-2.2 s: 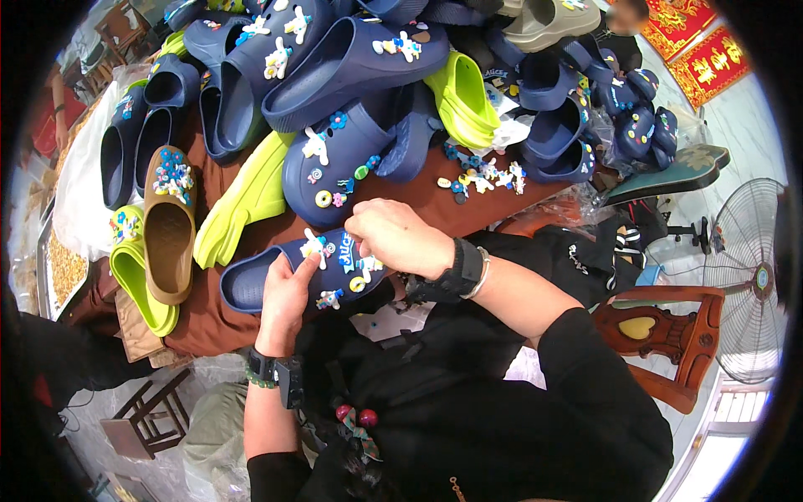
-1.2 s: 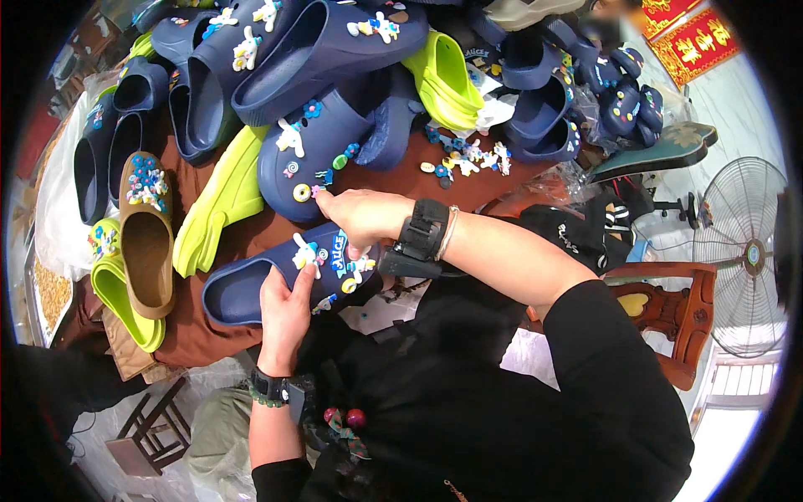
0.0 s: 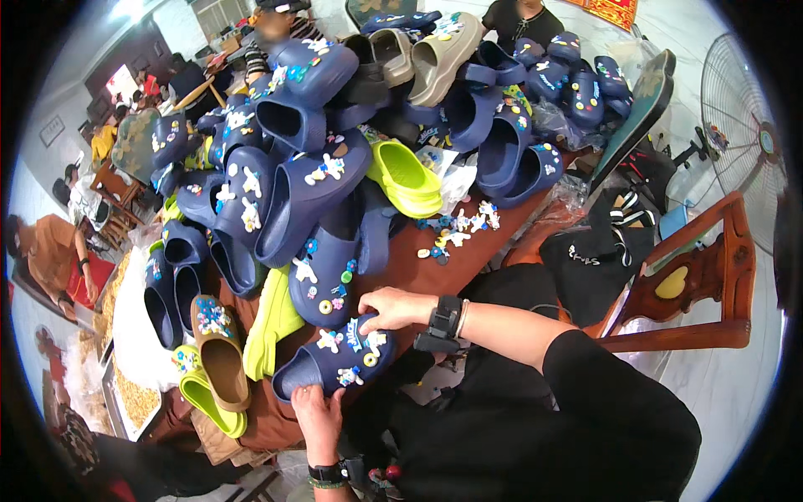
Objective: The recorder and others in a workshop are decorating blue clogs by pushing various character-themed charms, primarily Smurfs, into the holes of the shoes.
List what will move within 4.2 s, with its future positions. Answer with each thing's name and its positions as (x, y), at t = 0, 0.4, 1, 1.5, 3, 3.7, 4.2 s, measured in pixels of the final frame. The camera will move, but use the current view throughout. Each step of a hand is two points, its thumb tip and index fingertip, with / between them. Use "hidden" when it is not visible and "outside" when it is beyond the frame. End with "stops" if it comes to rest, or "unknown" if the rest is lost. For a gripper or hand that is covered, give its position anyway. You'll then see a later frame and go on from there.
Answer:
navy clog with Smurf and lettering charms: (334, 360) (335, 354) (330, 361) (282, 323) (258, 148) (252, 197) (252, 197)
left hand: (340, 392)/(322, 396) (336, 395)/(319, 397) (340, 393)/(323, 402) (285, 382)/(280, 363) (244, 334)/(248, 324) (197, 261)/(201, 263) (212, 220)/(194, 230)
right hand: (363, 333)/(362, 311) (423, 175)/(442, 179) (419, 195)/(427, 195) (408, 305)/(407, 282) (282, 172)/(302, 165) (371, 364)/(356, 357) (376, 373)/(361, 366)

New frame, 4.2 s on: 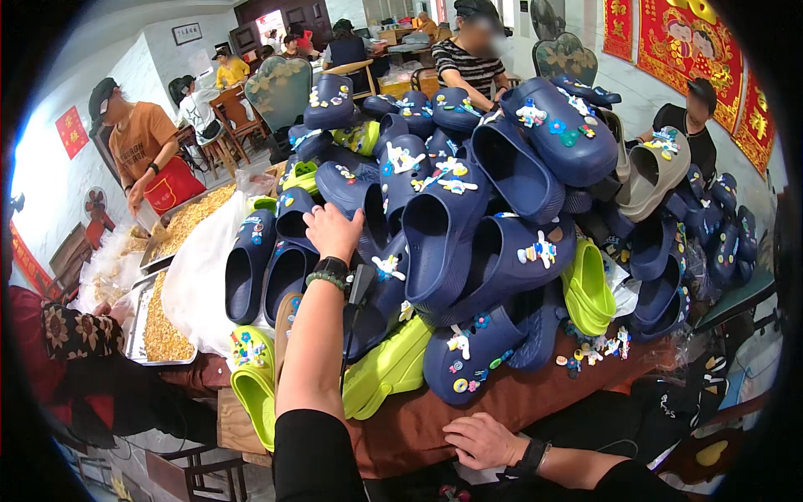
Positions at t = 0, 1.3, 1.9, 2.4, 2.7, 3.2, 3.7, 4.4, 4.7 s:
navy clog with heart charm: (353, 196) (330, 357) (450, 450) (472, 435) (471, 432) (476, 429) (482, 431) (477, 430) (472, 428)
blue flower charm: hidden (479, 434) (479, 434) (479, 434) (487, 429) (518, 398) (547, 365) stops
blue flower charm: hidden (494, 453) (494, 453) (494, 453) (494, 453) (494, 453) (494, 453) (495, 448) (511, 425)
left hand: (355, 212)/(328, 211) (294, 386)/(292, 372) (381, 462)/(409, 431) (408, 410)/(418, 390) (433, 427)/(429, 429) (465, 429)/(462, 415) stops
right hand: (459, 450)/(450, 439) (463, 444)/(452, 435) (506, 429)/(503, 415) (507, 451)/(515, 421) (501, 451)/(504, 430) (504, 430)/(507, 419) (549, 368)/(549, 361) (479, 458)/(486, 438) (494, 425)/(497, 419)

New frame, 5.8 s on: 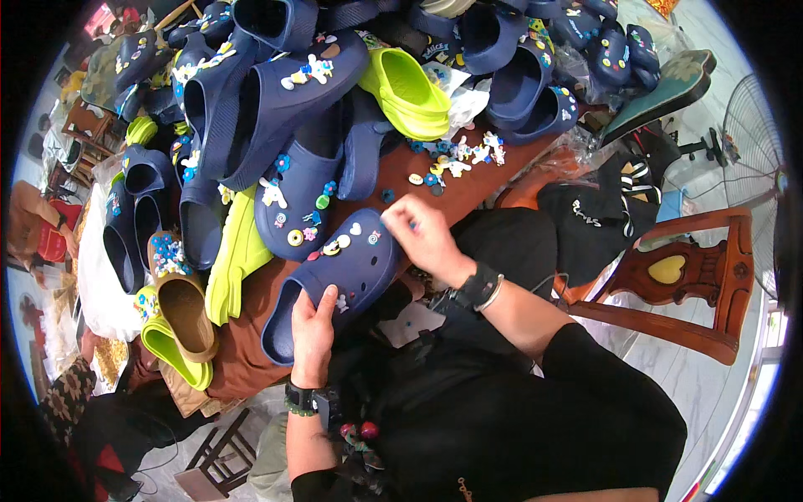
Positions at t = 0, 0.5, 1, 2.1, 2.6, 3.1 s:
blue flower charm: hidden (409, 173) hidden (411, 196) stops
blue flower charm: (381, 240) (396, 202) (408, 172) (428, 203) stops
black and yellow cartoon charm: (331, 248) (331, 248) (331, 248) (338, 215) (415, 185) (413, 190)
left hand: (333, 286)/(327, 268) (335, 284)/(333, 269) (329, 287)/(324, 270) (345, 301)/(342, 287) (344, 298)/(340, 282) (332, 294)/(326, 276)
right hand: (384, 220)/(387, 219) (413, 186)/(412, 167) (412, 205)/(406, 176) (338, 202)/(336, 213) (413, 188)/(413, 181) (443, 176)/(443, 170)

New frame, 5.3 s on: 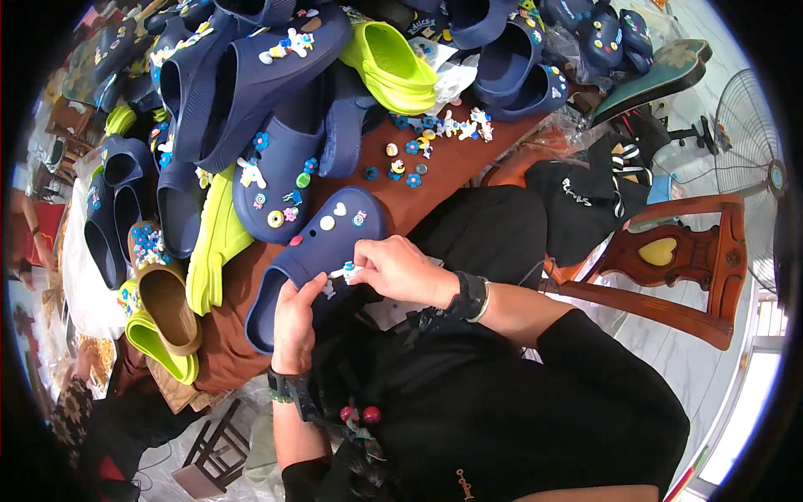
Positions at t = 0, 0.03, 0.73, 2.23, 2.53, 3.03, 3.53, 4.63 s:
white and blue Smurf charm: hidden hidden hidden hidden (447, 120) (452, 122) (363, 237) (361, 235)
right hand: (353, 275)/(363, 267) (352, 274)/(363, 267) (353, 271)/(383, 200) (406, 182)/(410, 164) (445, 133)/(451, 124) (448, 132)/(452, 126) (369, 241)/(366, 231) (364, 239)/(364, 230)

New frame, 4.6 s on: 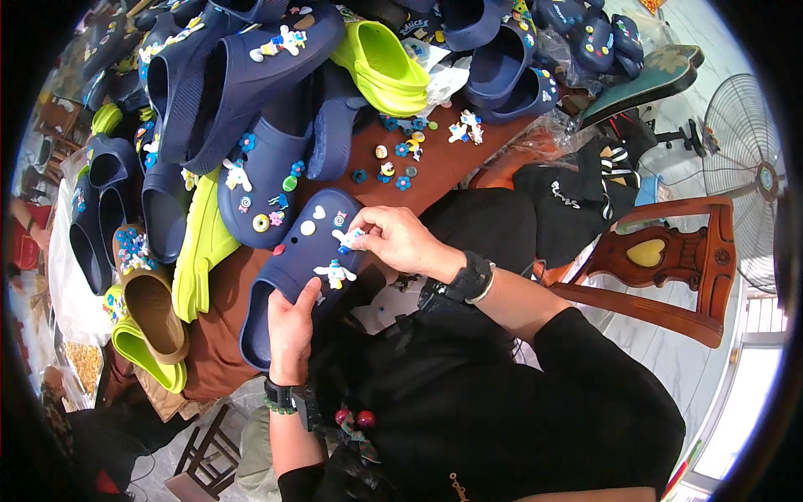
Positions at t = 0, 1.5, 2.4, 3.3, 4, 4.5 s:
left hand: (316, 280)/(311, 263) (315, 282)/(307, 265) (324, 289)/(323, 280) (324, 294)/(321, 281) (298, 283)/(281, 264) (314, 297)/(303, 277)
right hand: (352, 243)/(352, 233) (416, 263)/(413, 260) (365, 275)/(362, 268) (373, 273)/(369, 264) (386, 263)/(383, 257) (377, 281)/(370, 272)

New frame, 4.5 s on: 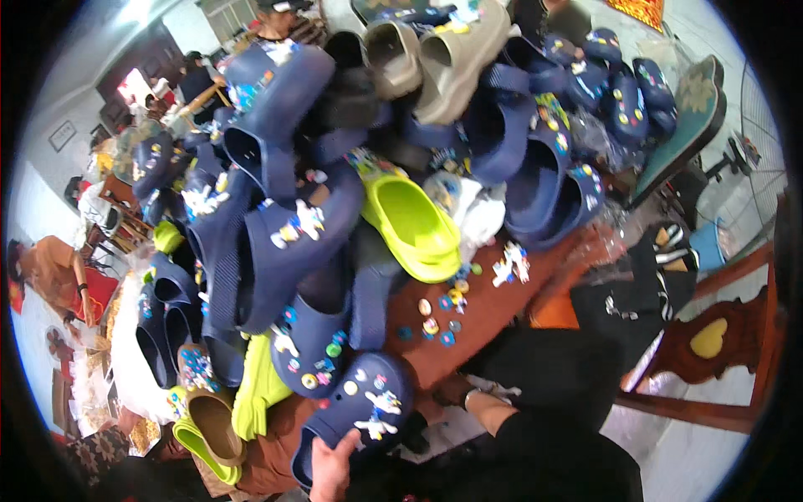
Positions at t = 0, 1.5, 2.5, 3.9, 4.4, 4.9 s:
navy clog with heart charm: (355, 414) (356, 410) (351, 408) (258, 415) (278, 404) (254, 404)
left hand: (358, 436)/(350, 417) (373, 417)/(372, 408) (370, 411)/(371, 401) (257, 452)/(272, 419) (274, 456)/(290, 422) (286, 490)/(284, 442)
right hand: (440, 398)/(433, 388) (436, 383)/(431, 380) (477, 282)/(468, 265) (402, 495)/(369, 425) (379, 475)/(367, 422) (375, 478)/(365, 436)

